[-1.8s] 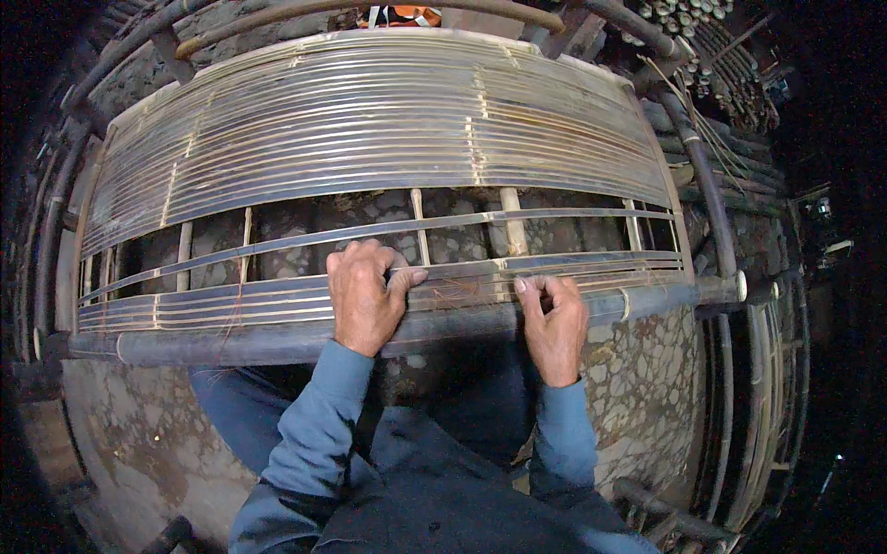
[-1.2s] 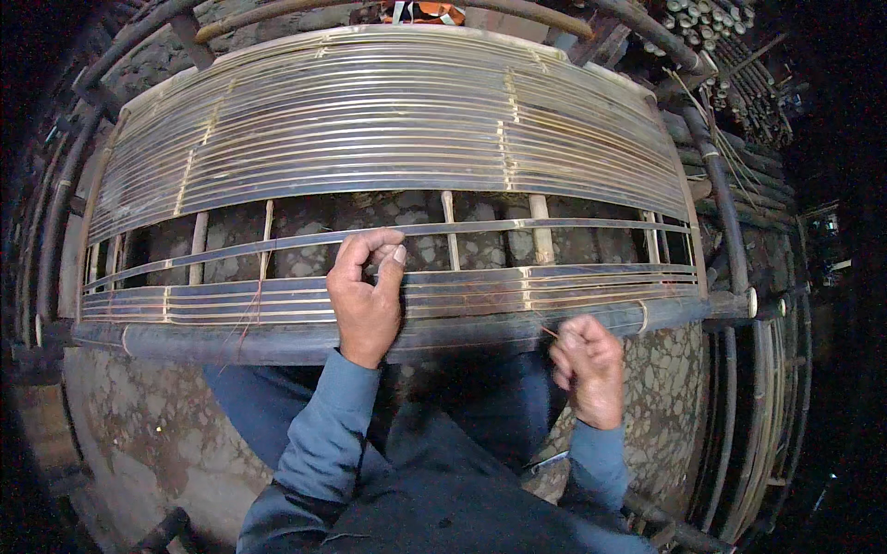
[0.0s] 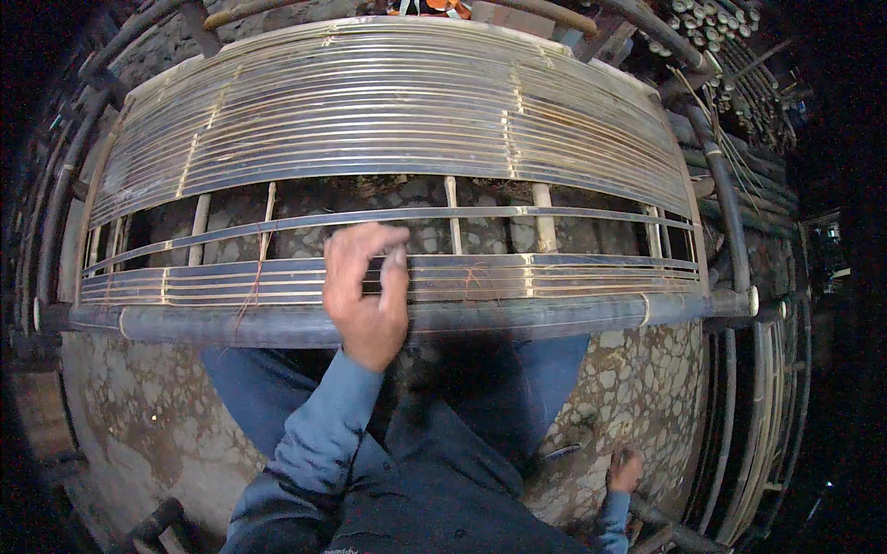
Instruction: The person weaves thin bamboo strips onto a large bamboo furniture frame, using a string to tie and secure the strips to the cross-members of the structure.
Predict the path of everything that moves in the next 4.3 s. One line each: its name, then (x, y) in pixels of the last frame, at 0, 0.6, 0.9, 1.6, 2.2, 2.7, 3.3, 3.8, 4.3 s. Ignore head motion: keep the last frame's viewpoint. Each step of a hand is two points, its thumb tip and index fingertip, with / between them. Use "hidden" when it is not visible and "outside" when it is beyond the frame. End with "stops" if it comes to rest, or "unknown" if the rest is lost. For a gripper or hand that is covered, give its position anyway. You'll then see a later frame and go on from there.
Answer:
thin reddish-orange string: (475, 281) (491, 286) (548, 331) (553, 359) (587, 391) (490, 258) (487, 267) (518, 261) (574, 349)
left hand: (397, 259)/(402, 243) (480, 413)/(484, 404) (494, 379)/(501, 369) (516, 431)/(522, 396) (558, 375)/(540, 362) (448, 246)/(436, 253) (459, 245)/(452, 244) (465, 241)/(457, 246) (456, 229)/(449, 237)
right hand: (610, 458)/(615, 459) (512, 300)/(521, 311) (617, 415)/(616, 418) (591, 358)/(576, 358) (691, 396)/(674, 398) (535, 250)/(528, 240) (504, 236)/(510, 251) (570, 291)/(581, 285) (704, 533)/(701, 531)

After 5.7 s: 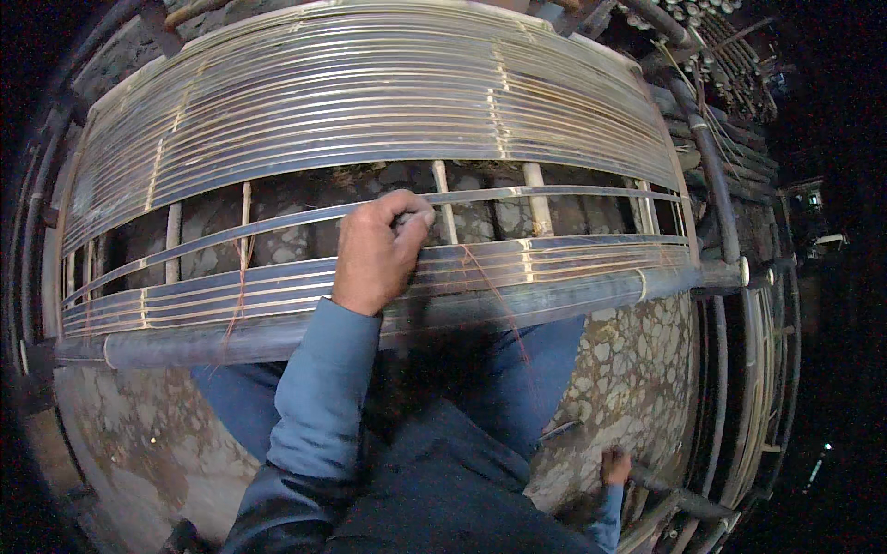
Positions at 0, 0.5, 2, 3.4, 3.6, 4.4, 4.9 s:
thin reddish-orange string: (510, 316) (504, 316) (514, 259) (480, 251) (499, 257) (583, 271) (541, 345)
left hand: (425, 214)/(423, 212) (525, 374)/(523, 367) (553, 405)/(549, 378) (450, 279)/(440, 250) (455, 276)/(441, 247) (455, 280)/(444, 249) (453, 272)/(435, 245)
right hand: (603, 453)/(614, 445) (536, 370)/(533, 370) (621, 247)/(629, 248) (603, 162)/(591, 183) (540, 215)/(555, 195) (790, 354)/(790, 342) (650, 506)/(651, 507)

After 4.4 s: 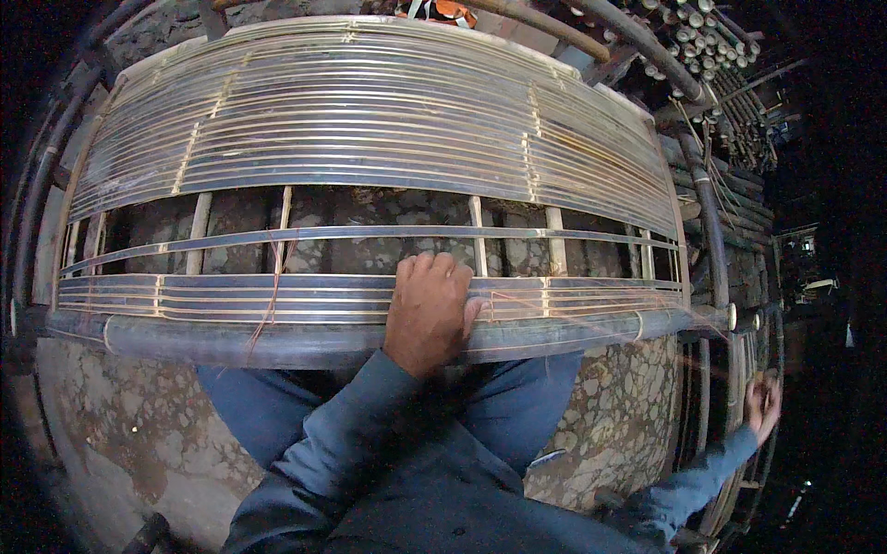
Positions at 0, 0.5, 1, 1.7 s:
thin reddish-orange string: (582, 309) (533, 377) (509, 334) (517, 338)
right hand: (773, 393)/(774, 382) (630, 535)/(631, 537) (575, 339)/(586, 337) (624, 471)/(635, 465)

